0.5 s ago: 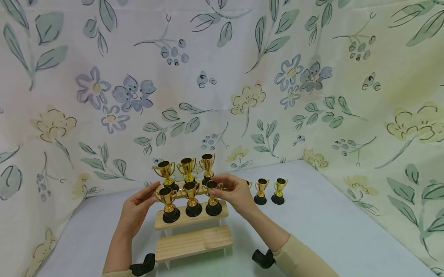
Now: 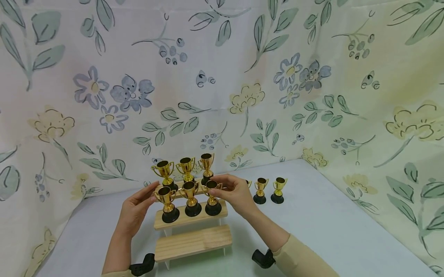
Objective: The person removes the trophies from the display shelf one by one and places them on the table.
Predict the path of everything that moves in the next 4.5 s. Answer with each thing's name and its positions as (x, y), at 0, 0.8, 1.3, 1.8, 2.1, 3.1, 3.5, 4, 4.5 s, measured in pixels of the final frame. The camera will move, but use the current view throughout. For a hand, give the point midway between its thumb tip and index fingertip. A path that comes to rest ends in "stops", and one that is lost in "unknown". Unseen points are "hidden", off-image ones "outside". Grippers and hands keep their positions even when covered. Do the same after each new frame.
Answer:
small gold trophy with black base: (212, 199) (219, 197) (227, 194) (234, 191) (239, 192) (247, 197) (248, 198) (249, 200) (248, 203)
right hand: (209, 187) (216, 185) (226, 182) (235, 179) (238, 181) (245, 187) (247, 188) (248, 190) (246, 193)

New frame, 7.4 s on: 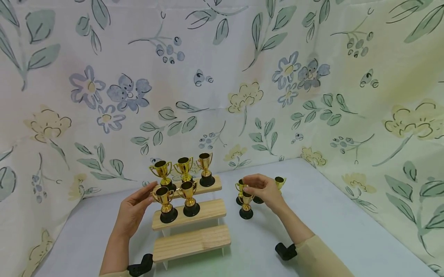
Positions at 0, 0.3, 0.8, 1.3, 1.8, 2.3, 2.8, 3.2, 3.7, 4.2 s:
small gold trophy with black base: (189, 199) (189, 199) (189, 199) (189, 199) (190, 199) (189, 199) (189, 199) (190, 198) (195, 197) (203, 197)
right hand: (243, 185) (235, 180) (207, 183) (191, 187) (187, 187) (186, 187) (186, 188) (187, 187) (191, 187) (199, 186)

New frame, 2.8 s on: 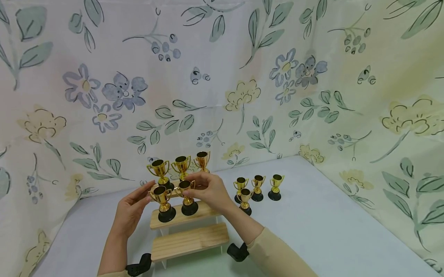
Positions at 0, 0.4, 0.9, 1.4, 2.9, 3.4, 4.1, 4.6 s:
small gold trophy with black base: (187, 198) (188, 197) (193, 196) (201, 196) (229, 187) (243, 185) (261, 181) (267, 181)
right hand: (183, 187) (185, 186) (189, 186) (197, 184) (229, 176) (243, 174) (264, 170) (269, 171)

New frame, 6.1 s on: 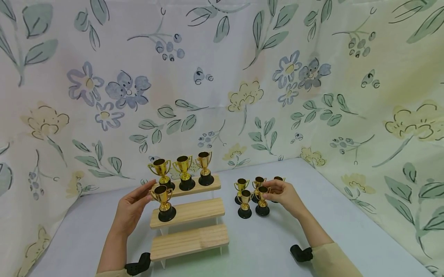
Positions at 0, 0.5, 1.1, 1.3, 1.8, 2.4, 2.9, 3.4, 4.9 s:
right hand: (262, 192) (262, 193) (263, 194) (263, 194) (263, 193) (263, 181) (244, 177) (205, 187) (159, 192)

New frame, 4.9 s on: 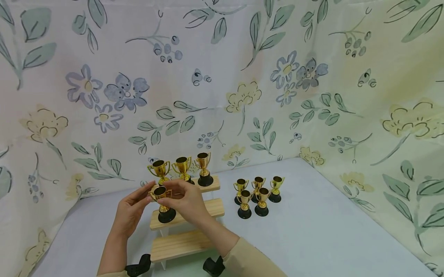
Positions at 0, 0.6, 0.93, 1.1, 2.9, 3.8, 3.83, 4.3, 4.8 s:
small gold trophy with black base: (164, 205) (164, 205) (167, 204) (171, 203) (227, 191) (256, 184) (257, 183) (273, 177) (284, 178)
right hand: (159, 193) (158, 193) (161, 192) (166, 192) (226, 181) (259, 173) (260, 172) (277, 166) (287, 167)

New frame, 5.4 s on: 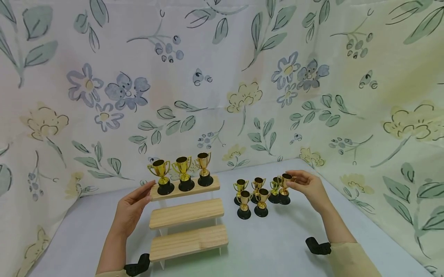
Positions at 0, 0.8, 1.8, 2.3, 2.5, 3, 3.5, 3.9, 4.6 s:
small gold trophy with black base: (284, 189) (282, 198) stops
right hand: (287, 179) (285, 189) (284, 193) (284, 192) (285, 189) (280, 177) (253, 167) (226, 164) (206, 158)

